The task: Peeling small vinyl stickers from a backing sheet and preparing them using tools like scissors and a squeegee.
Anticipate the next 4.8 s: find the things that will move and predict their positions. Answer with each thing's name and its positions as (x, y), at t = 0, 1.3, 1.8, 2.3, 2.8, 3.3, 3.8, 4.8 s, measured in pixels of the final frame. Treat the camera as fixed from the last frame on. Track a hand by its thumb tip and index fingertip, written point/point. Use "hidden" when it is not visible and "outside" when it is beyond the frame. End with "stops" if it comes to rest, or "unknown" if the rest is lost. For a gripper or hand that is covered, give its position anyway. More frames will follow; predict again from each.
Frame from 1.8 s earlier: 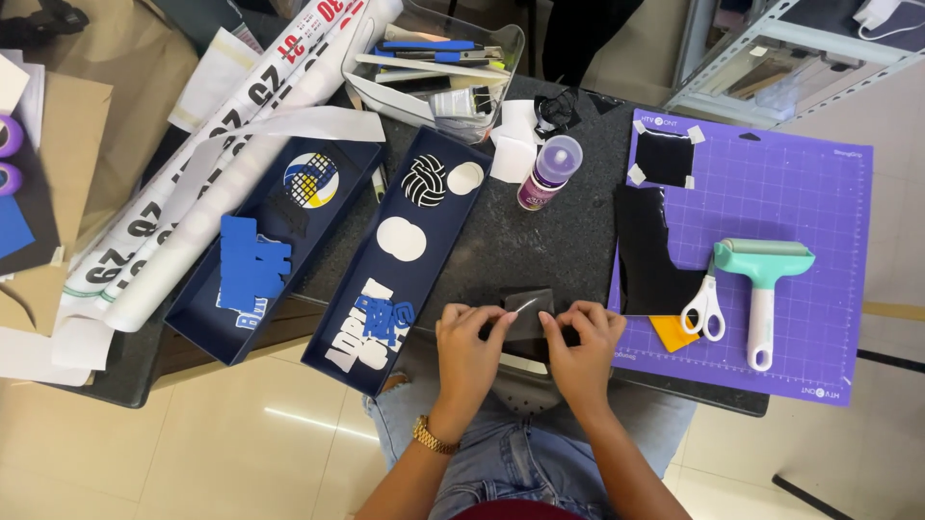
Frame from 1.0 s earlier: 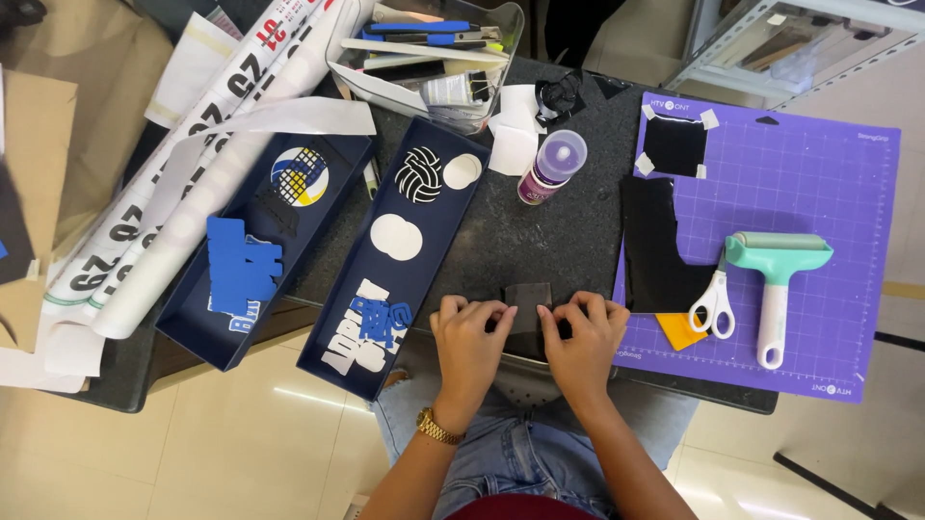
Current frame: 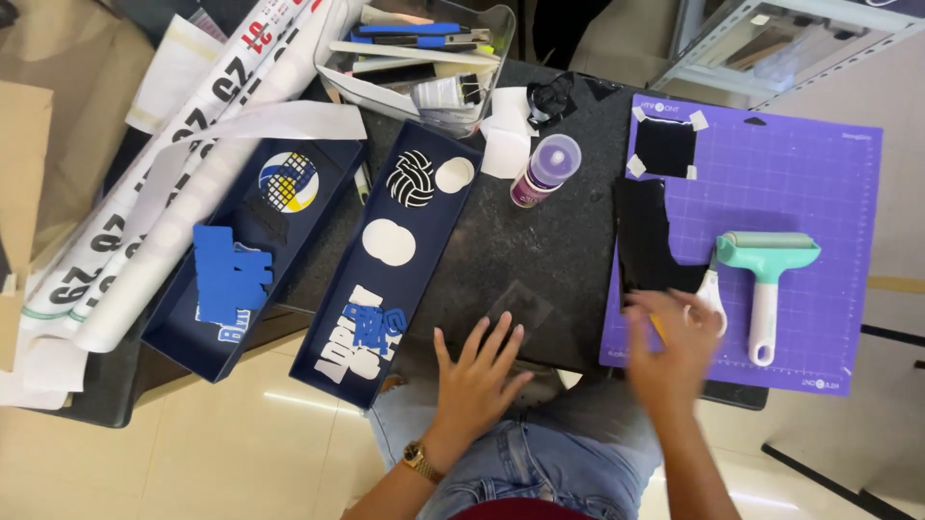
orange squeegee with black edge: (659, 328) (684, 318) (686, 335) (650, 333) (566, 332) (532, 319) (525, 297) (512, 327)
L-shaped black vinyl sheet: (647, 248) (663, 254) (692, 248) (611, 255) stops
clear transfer tape square: (520, 309) (520, 309) (520, 309) (520, 309) (520, 309) (518, 327) (515, 325) (507, 333)
small black vinyl square: (520, 312) (520, 312) (520, 312) (520, 312) (520, 312) (518, 328) (515, 326) (507, 334)
left hand: (532, 371)/(521, 327) (384, 399)/(384, 392) (284, 276)/(293, 275) (278, 290)/(290, 286) (527, 403)/(525, 366) (531, 388)/(527, 350) (525, 389)/(526, 350) (514, 386)/(523, 350)
right hand: (621, 315)/(624, 297) (685, 308)/(691, 302) (705, 337)/(743, 310) (634, 341)/(662, 325) (565, 345)/(572, 316) (532, 325)/(540, 288) (524, 306)/(529, 271) (518, 324)/(523, 291)

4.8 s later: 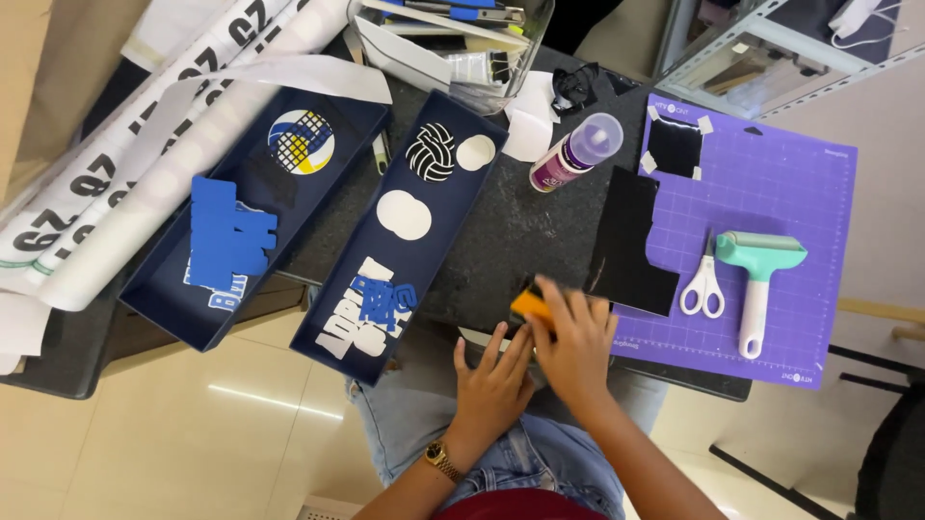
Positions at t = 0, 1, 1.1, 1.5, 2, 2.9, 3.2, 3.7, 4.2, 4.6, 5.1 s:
orange squeegee with black edge: (532, 305) (544, 292) (603, 265) (572, 289) (574, 260) (570, 296) (568, 279) (601, 293) (555, 284) (526, 303) (594, 261)
clear transfer tape square: (522, 312) (531, 301) (536, 307) (538, 301) (537, 301) (538, 298) (536, 297) (536, 302) (525, 304) (517, 313) (533, 304)
small black vinyl square: (522, 313) (531, 303) (536, 308) (538, 303) (537, 303) (538, 300) (536, 298) (536, 303) (525, 305) (517, 314) (533, 305)
left hand: (522, 367)/(536, 330) (522, 370)/(540, 331) (524, 372)/(538, 332) (526, 359)/(533, 319) (523, 360)/(531, 318) (511, 357)/(531, 321) (508, 357)/(531, 320) (553, 376)/(549, 329) (524, 370)/(532, 328) stops
right hand: (535, 303)/(543, 270) (543, 304)/(556, 264) (581, 278)/(607, 238) (556, 295)/(583, 258) (557, 267)/(582, 230) (555, 305)/(579, 271) (552, 292)/(573, 258) (584, 299)/(612, 261) (538, 297)/(554, 261) (521, 296)/(531, 259) (574, 267)/(596, 230)

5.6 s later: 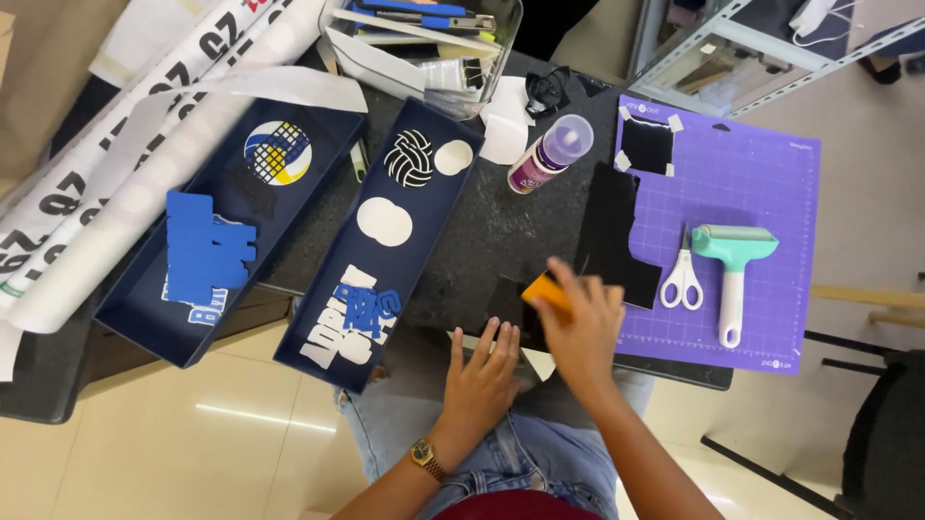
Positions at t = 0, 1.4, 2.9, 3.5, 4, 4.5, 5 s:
orange squeegee with black edge: (548, 293) (538, 327) (511, 299) (636, 274) (656, 306) stops
clear transfer tape square: (513, 305) (514, 307) (500, 315) (515, 307) (528, 330) (584, 369) (651, 412)
small black vinyl square: (513, 306) (514, 309) (500, 317) (515, 307) (528, 330) hidden hidden
white backing paper square: hidden hidden hidden hidden hidden (638, 401) (740, 462)
left hand: (511, 372)/(518, 333) (500, 368)/(514, 342) (501, 368)/(514, 343) (516, 368)/(521, 329) (525, 358)/(537, 353) (565, 356)/(538, 317) (636, 413)/(610, 386)
right hand: (540, 291)/(558, 255) (529, 330)/(545, 293) (508, 297)/(511, 265) (617, 276)/(663, 238) unknown

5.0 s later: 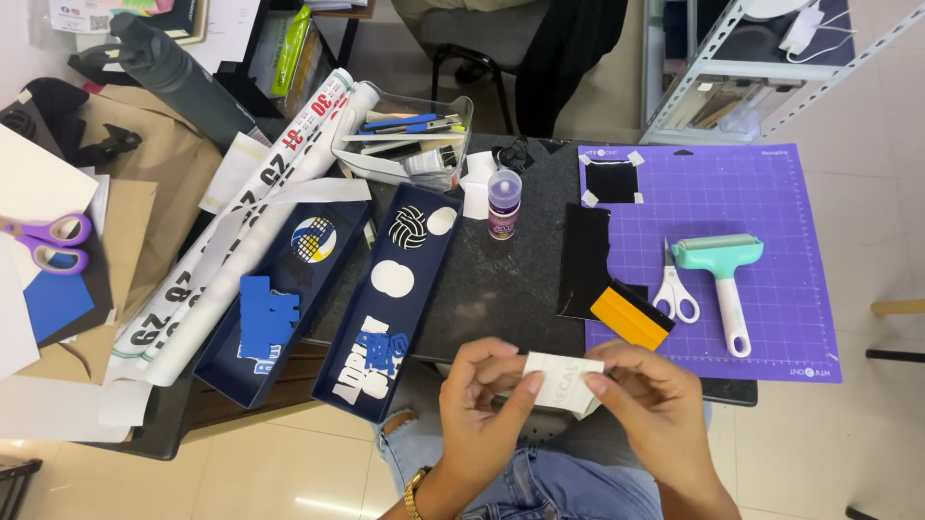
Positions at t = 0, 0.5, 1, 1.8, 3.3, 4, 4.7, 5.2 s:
clear transfer tape square: (562, 383) (577, 394) (576, 391) (559, 371) (497, 356) (516, 354) (526, 358) (547, 350)
small black vinyl square: hidden hidden hidden (560, 376) (491, 351) (534, 358) (551, 353) (558, 349)
white backing paper square: (562, 383) (576, 394) (575, 391) (594, 375) (532, 186) stops
left hand: (537, 379)/(514, 359) (532, 387)/(544, 380) (535, 394)/(540, 397) (537, 383)/(543, 381) (517, 376)/(525, 384) (507, 366)/(515, 376) (497, 362)/(502, 367) (469, 347)/(509, 342)
right hand: (589, 382)/(590, 369) (602, 377)/(600, 356) (598, 375)/(609, 334) (619, 374)/(613, 369) (533, 376)/(531, 368) (568, 356)/(563, 356) (584, 348)/(577, 350) (581, 351)/(581, 356)

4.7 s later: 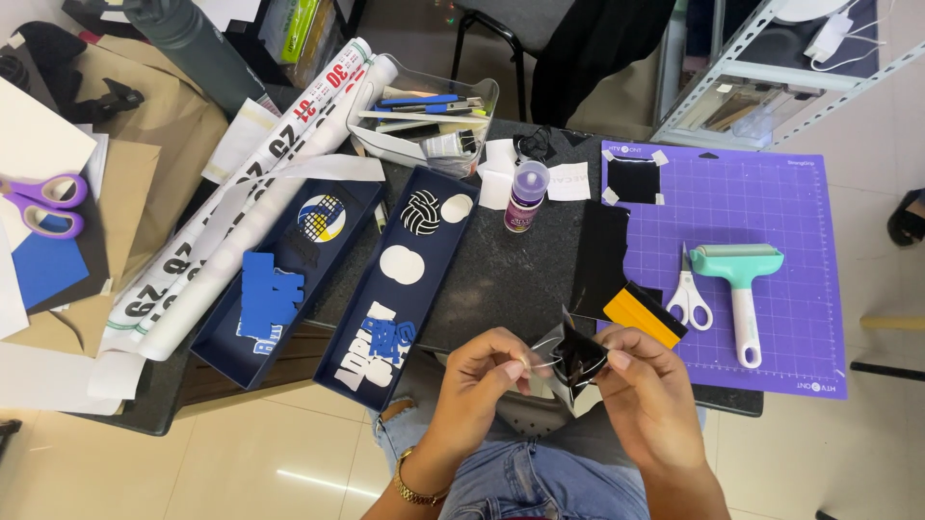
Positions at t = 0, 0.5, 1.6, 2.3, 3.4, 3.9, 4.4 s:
clear transfer tape square: (554, 361) (571, 352) (575, 353) (562, 340) (556, 331) (553, 338) (553, 340)
small black vinyl square: (578, 357) (582, 352) (593, 356) (599, 340) (620, 329) (630, 332) (630, 333)
left hand: (522, 363)/(529, 369) (499, 347)/(536, 343) (555, 341)/(557, 349) (536, 326)/(542, 340) (525, 322)/(529, 341) stops
right hand: (612, 353)/(604, 355) (608, 357)/(606, 361) (629, 354)/(624, 355) (645, 349)/(642, 341) (670, 345)/(664, 333) (682, 342)/(672, 329) (688, 342)/(677, 329)

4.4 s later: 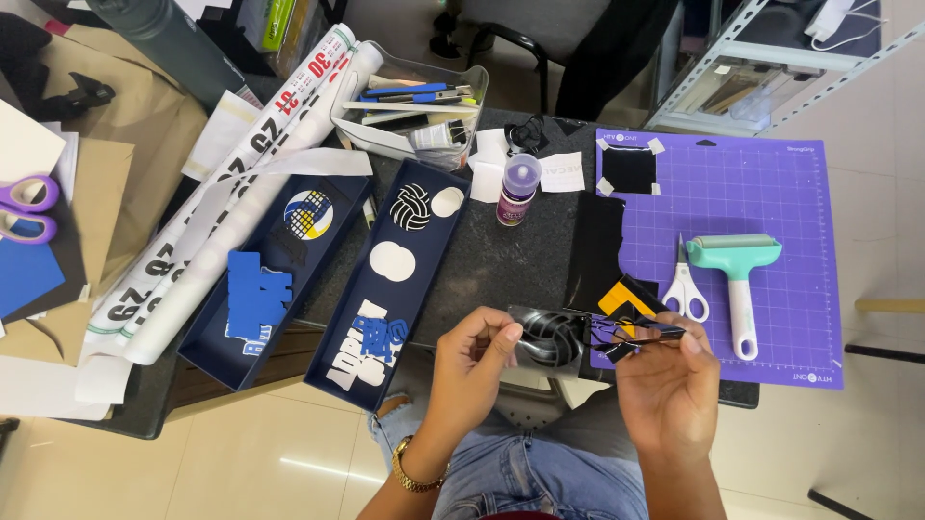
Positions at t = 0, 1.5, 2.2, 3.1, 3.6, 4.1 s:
clear transfer tape square: (546, 339) (493, 320) (493, 279) (588, 376) (596, 346) (694, 371)
small black vinyl square: (626, 331) (537, 135) (530, 134) stops
left hand: (516, 327)/(519, 345) (469, 312)/(470, 330) (479, 286)/(485, 286) (579, 395)/(566, 393) (394, 273)/(382, 234) (387, 270)/(383, 249)
right hand: (685, 339)/(674, 326) (554, 131)/(557, 136) (583, 123)/(588, 119) (576, 378)/(553, 334) (624, 347)/(620, 339) (718, 382)/(727, 366)

